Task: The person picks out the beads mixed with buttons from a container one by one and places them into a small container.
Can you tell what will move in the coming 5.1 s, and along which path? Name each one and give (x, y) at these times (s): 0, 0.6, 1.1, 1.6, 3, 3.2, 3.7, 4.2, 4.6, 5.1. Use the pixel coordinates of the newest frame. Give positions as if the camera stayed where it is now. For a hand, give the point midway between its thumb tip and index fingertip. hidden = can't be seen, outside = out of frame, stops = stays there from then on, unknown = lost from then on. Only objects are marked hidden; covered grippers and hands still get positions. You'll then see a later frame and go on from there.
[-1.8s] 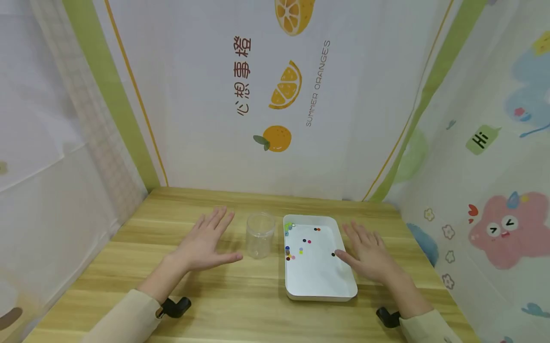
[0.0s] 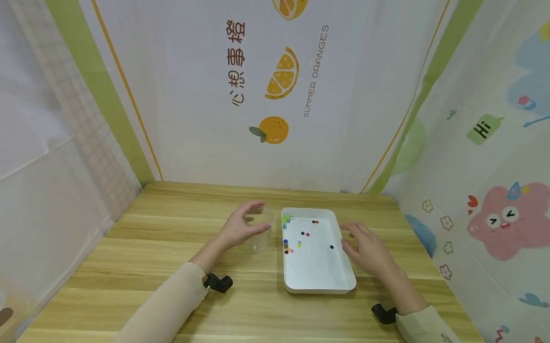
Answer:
right hand: (338, 235) (328, 218) (316, 211) (305, 210) (288, 219) stops

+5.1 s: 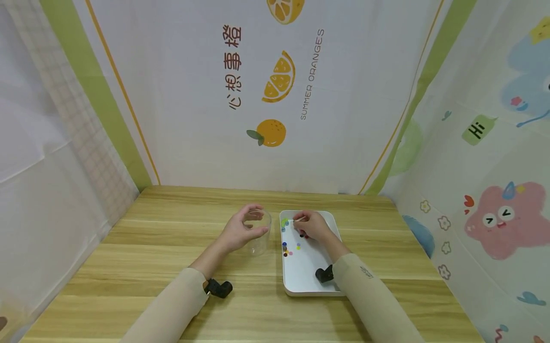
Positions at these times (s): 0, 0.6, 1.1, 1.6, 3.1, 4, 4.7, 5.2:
pale translucent bead: (294, 219) (296, 217) (298, 213) (298, 209) (277, 203) (259, 209) hidden hidden
right hand: (289, 223) (291, 221) (293, 216) (294, 212) (273, 206) (255, 210) (258, 207) (270, 202)

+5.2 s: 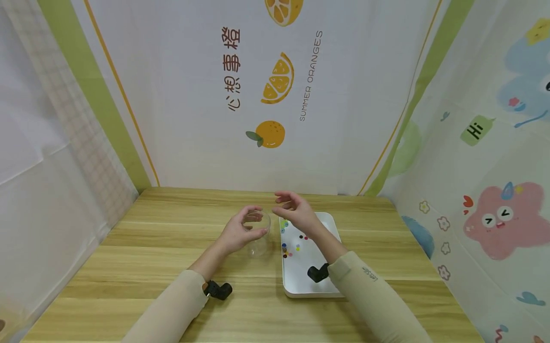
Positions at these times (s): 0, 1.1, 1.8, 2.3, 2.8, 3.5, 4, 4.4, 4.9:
right hand: (269, 203) (291, 202) (298, 206) (295, 212) (289, 220) (284, 236) (281, 243) stops

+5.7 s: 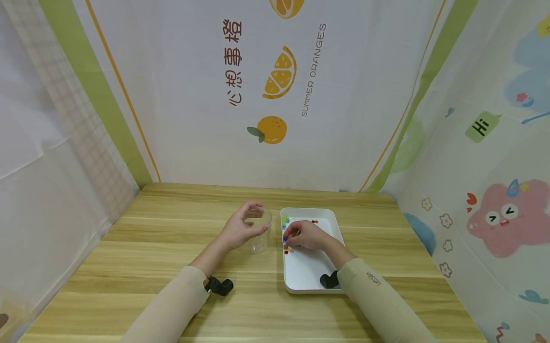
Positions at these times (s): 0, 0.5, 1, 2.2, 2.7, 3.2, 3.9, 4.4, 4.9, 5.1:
dark blue bead: (285, 238) (286, 237) (288, 230) (297, 213) (298, 211) (298, 204) (291, 202) (283, 202) (275, 203) (272, 205)
right hand: (281, 242) (282, 239) (284, 233) (293, 215) (293, 213) (293, 207) (285, 204) (278, 205) (270, 205) (267, 207)

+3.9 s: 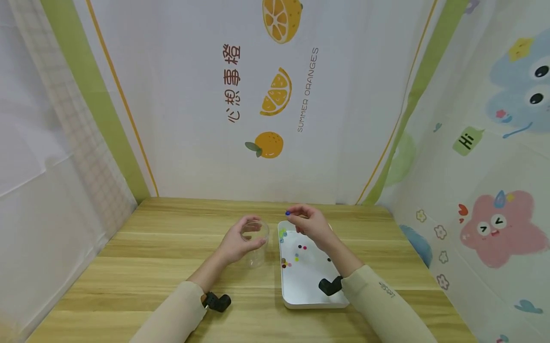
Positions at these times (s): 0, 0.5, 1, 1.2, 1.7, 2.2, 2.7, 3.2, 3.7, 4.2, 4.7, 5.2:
dark blue bead: (288, 213) (280, 213) (272, 214) (269, 216) (262, 220) (260, 222) (244, 260) stops
right hand: (283, 216) (275, 216) (268, 217) (264, 219) (256, 223) (254, 225) (259, 219) (268, 217) (276, 215) (283, 214) (291, 212) (297, 213)

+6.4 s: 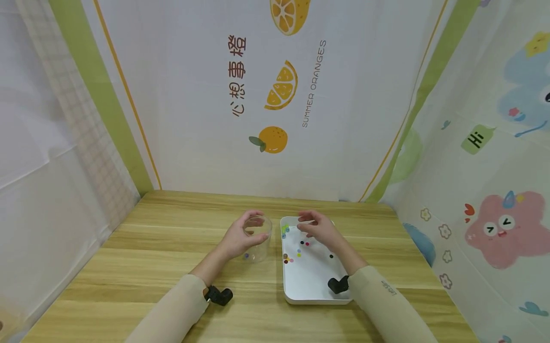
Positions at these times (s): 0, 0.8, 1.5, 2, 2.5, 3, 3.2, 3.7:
right hand: (294, 220) (300, 219) (283, 245) (282, 254) stops

